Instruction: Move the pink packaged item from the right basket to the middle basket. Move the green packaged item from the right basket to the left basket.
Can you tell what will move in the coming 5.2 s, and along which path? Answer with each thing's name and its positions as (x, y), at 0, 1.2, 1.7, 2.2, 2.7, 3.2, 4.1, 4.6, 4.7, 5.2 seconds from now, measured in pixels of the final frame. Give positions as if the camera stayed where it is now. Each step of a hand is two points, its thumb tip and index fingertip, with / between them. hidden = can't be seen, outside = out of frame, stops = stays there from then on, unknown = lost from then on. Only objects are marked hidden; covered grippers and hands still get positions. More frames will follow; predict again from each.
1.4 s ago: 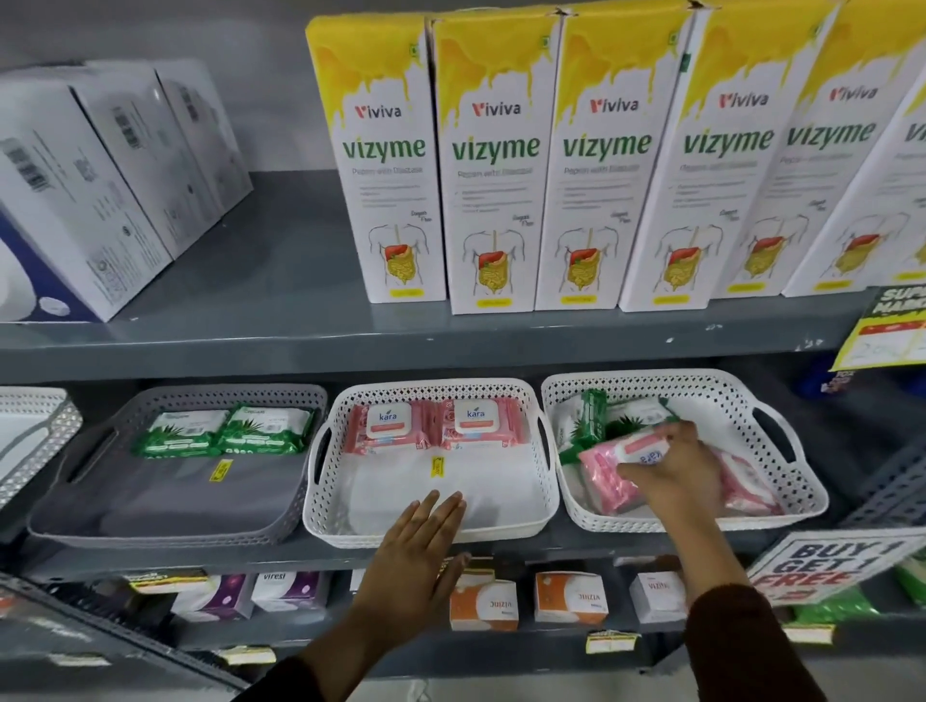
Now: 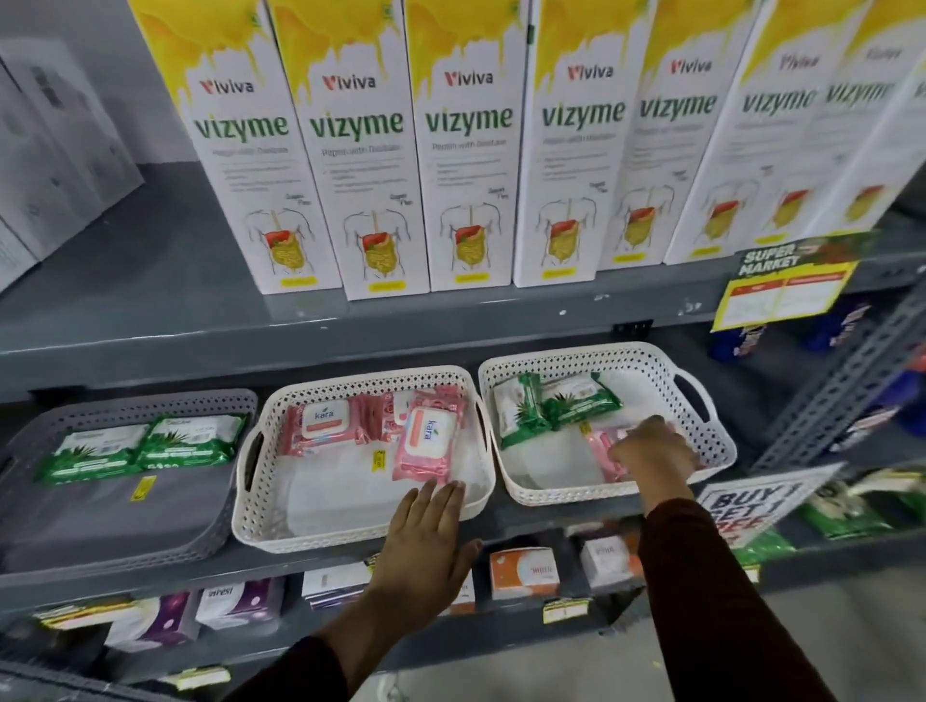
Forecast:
pink Kara wipes pack: (622, 450) (589, 459) (363, 444) (337, 458) stops
green and white wipes pack: (519, 407) (519, 407) (519, 407) (519, 407) (523, 411) (461, 374) (189, 469) stops
left hand: (482, 536)/(464, 478) (336, 555)/(333, 506) (334, 562)/(328, 507) (329, 564)/(321, 508) (339, 564)/(330, 505) (164, 581)/(144, 527) (97, 594)/(91, 545) (296, 548)/(303, 524) (311, 548)/(315, 529) (317, 552)/(317, 527)
right hand: (610, 458)/(656, 442) (595, 481)/(597, 450) (358, 456)/(371, 436) (368, 423)/(372, 412) (506, 426)/(533, 426) (450, 395)/(461, 395) (175, 482)/(197, 456) (458, 421)/(456, 412) (518, 421)/(523, 406) (551, 446)/(553, 407)

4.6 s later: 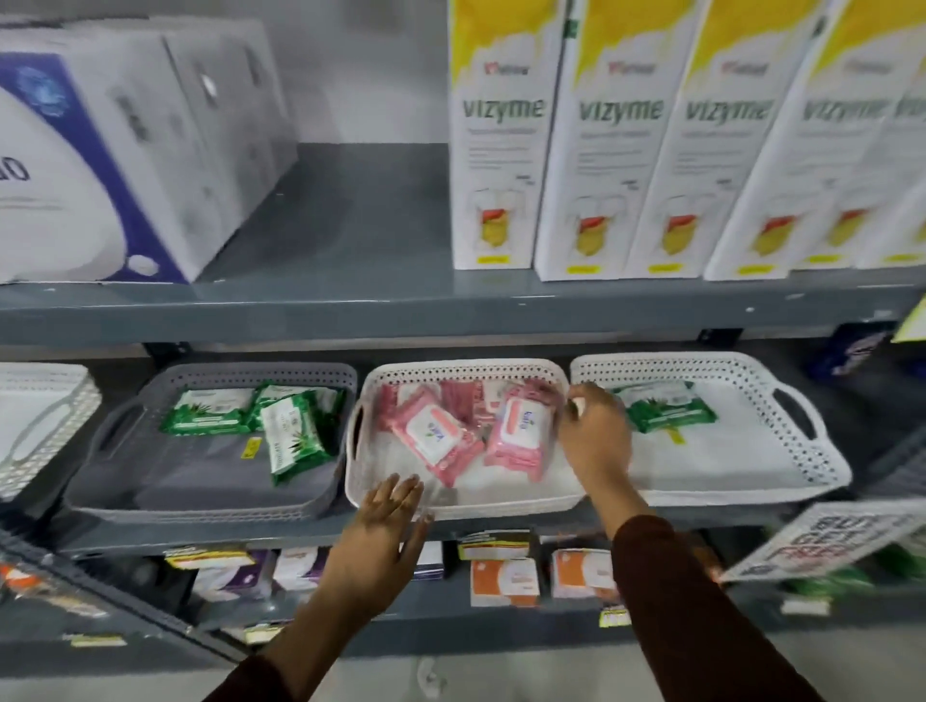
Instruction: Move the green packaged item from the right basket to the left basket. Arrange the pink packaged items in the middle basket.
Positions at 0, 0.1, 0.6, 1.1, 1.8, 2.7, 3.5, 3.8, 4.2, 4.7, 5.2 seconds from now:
pink Kara wipes pack: (522, 428) (522, 428) (522, 428) (522, 428) (522, 428) (522, 428) (526, 429) (525, 431) (510, 458) stops
pink Kara wipes pack: (435, 436) (435, 436) (435, 436) (435, 436) (435, 436) (435, 436) (435, 436) (435, 436) (435, 436) (433, 458) (437, 454)
green and white wipes pack: (664, 405) (664, 405) (668, 404) (658, 405) (580, 366) (219, 440) stops
left hand: (428, 513)/(420, 493) (438, 515)/(430, 499) (441, 520)/(434, 497) (452, 511)/(440, 491) (344, 538)/(334, 498) (213, 542)/(201, 503) (440, 519)/(449, 491) (439, 519)/(450, 490) (442, 518)/(452, 494) (460, 452)/(391, 421) (426, 475)/(439, 422)
right hand: (569, 410)/(567, 401) (624, 417)/(628, 402) (650, 446)/(650, 407) (685, 419)/(667, 391) (565, 384)/(599, 366) (244, 445)/(238, 423) (512, 430)/(540, 393) (503, 437)/(554, 401) (533, 455)/(498, 427) (535, 470)/(506, 424) (513, 466)/(514, 424)

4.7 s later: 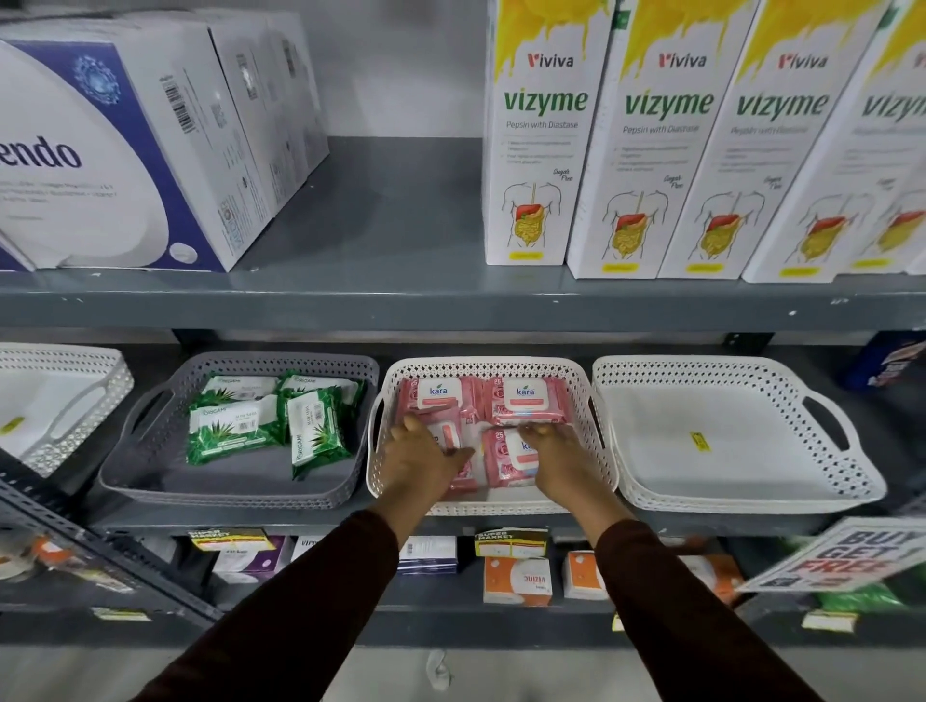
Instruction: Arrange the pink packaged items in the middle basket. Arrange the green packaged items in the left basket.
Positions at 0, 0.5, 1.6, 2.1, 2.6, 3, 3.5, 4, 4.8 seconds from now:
green and white wipes pack: (315, 428) (315, 428) (315, 428) (315, 428) (315, 428) (314, 434) (310, 463) (309, 458) (306, 435)
green and white wipes pack: (234, 427) (234, 427) (234, 427) (234, 427) (248, 422) (257, 427) (249, 443) (242, 442) (223, 437)
left hand: (473, 448)/(405, 414) (438, 469)/(453, 417) (430, 460)/(465, 419) (450, 461)/(452, 414) (229, 453)/(224, 412) (229, 452)/(260, 422) (212, 458)/(239, 418) (210, 457)/(239, 417) (204, 454)/(226, 411)
right hand: (547, 469)/(520, 422) (526, 465)/(528, 422) (525, 455)/(518, 419) (515, 460)/(517, 421) (361, 437)/(331, 415) (294, 456)/(290, 421) (309, 469)/(280, 441) (317, 459)/(306, 437) (276, 454)/(292, 433)

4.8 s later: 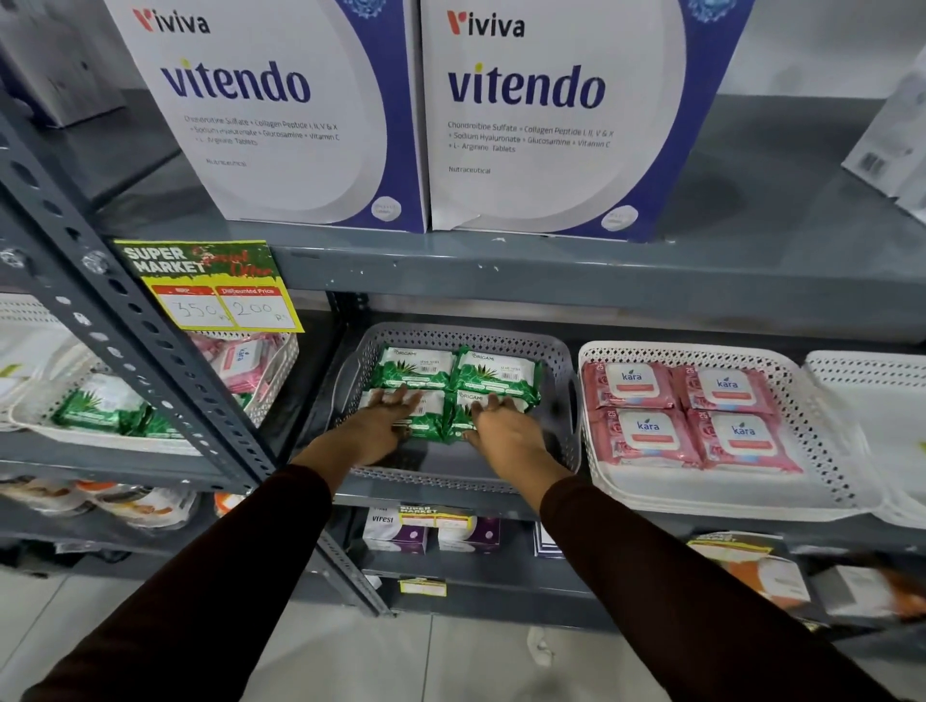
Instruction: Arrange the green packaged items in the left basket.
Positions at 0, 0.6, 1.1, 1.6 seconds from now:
left hand: (404, 429)/(420, 386) (410, 429)/(420, 382) (637, 455)/(645, 443) (685, 473)/(666, 437)
right hand: (476, 434)/(481, 413) (534, 440)/(472, 396) (741, 462)/(747, 437) (769, 470)/(750, 443)

